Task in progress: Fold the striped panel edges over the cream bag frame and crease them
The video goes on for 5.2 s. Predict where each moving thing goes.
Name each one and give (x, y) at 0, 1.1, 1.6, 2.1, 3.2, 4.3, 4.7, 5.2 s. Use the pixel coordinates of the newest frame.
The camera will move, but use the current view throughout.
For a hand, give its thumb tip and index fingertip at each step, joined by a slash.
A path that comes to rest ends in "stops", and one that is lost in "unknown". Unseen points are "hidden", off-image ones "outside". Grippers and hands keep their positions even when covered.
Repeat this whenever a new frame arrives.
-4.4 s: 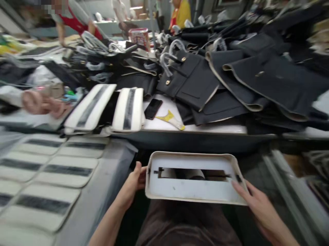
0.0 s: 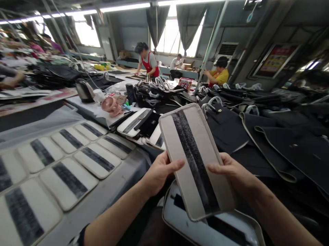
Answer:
cream panel with dark stripe: (195, 163) (242, 223) (232, 211) (208, 216) (210, 211) (230, 217) stops
cream-rimmed bag frame: (211, 220) (212, 230) (210, 225) (208, 221) (210, 213) (230, 219) (231, 218) (233, 220)
left hand: (186, 169)/(188, 156) (170, 193)/(179, 197) unknown
right hand: (209, 167)/(200, 163) (265, 236)/outside (240, 190)/(244, 198) (211, 210)/(211, 207) (183, 206)/(180, 188) (197, 209)/(195, 189) (198, 208)/(196, 189) (199, 210)/(195, 193)

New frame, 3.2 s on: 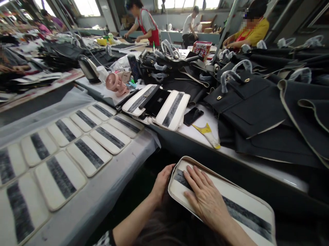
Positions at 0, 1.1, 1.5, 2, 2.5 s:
cream panel with dark stripe: (221, 203) (249, 213) (251, 212) (252, 214) (252, 210)
cream-rimmed bag frame: (221, 204) (248, 214) (250, 213) (252, 215) (251, 211)
left hand: (172, 167)/(178, 165) (194, 177)/(195, 175) (196, 176)/(198, 174) (202, 181)/(201, 181) (202, 173)/(194, 173)
right hand: (187, 191)/(184, 173) (204, 197)/(203, 176) (206, 196)/(205, 175) (207, 197)/(203, 180) (208, 194)/(204, 176)

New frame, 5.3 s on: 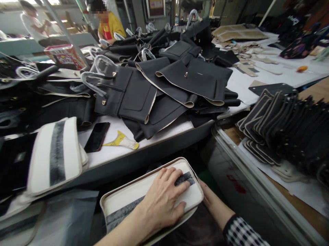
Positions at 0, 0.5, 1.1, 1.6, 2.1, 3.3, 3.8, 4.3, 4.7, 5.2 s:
cream panel with dark stripe: (152, 200) (159, 200) (170, 213) (170, 219) (171, 214) (141, 216) (134, 210) (136, 214) (138, 213) (133, 217)
cream-rimmed bag frame: (152, 203) (159, 204) (168, 217) (169, 223) (171, 223) (145, 219) (138, 212) (137, 214) (139, 214) (133, 219)
left hand: (187, 205)/(192, 186) (190, 196)/(194, 185) (202, 205)/(207, 191) (203, 209)/(213, 196) (202, 205)/(213, 196) (181, 212)/(183, 188) (169, 201)/(171, 186) (174, 202)/(176, 187) (178, 200)/(182, 188) (176, 184)/(177, 184)

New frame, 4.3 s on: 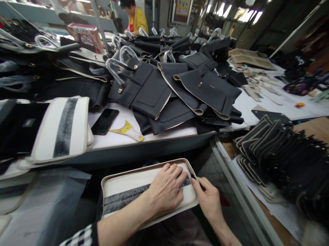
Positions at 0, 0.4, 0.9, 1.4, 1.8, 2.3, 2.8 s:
cream panel with dark stripe: (149, 193) (152, 193) (146, 196) (151, 188) (151, 183) stops
cream-rimmed bag frame: (149, 195) (152, 194) (146, 197) (150, 190) (151, 185) stops
left hand: (184, 190)/(187, 178) (188, 189)/(192, 180) (187, 176)/(188, 176) (188, 161)/(193, 165) (186, 159)/(190, 162) (189, 162)/(192, 162) (188, 183)/(193, 180)
right hand: (193, 180)/(191, 184) (198, 182)/(194, 177) (196, 184)/(192, 179) (194, 180)/(192, 173) (193, 176)/(190, 170) (192, 173)/(191, 173) (197, 174)/(194, 175)

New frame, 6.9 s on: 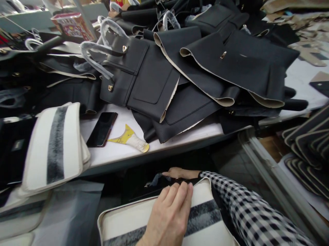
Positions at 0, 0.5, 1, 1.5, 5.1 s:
cream panel with dark stripe: (162, 229) outside outside outside hidden
cream-rimmed bag frame: (162, 229) outside outside outside hidden
left hand: (185, 204)/(192, 185) outside outside outside unknown

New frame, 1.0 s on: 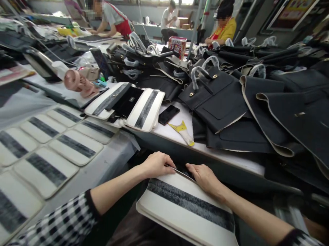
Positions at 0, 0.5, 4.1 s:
cream panel with dark stripe: (189, 205) (176, 200) outside
cream-rimmed bag frame: (188, 208) (175, 202) outside
left hand: (174, 172)/(175, 170) (157, 168)/(162, 166) outside
right hand: (187, 163)/(190, 176) (171, 167)/(175, 177) outside/(287, 240)

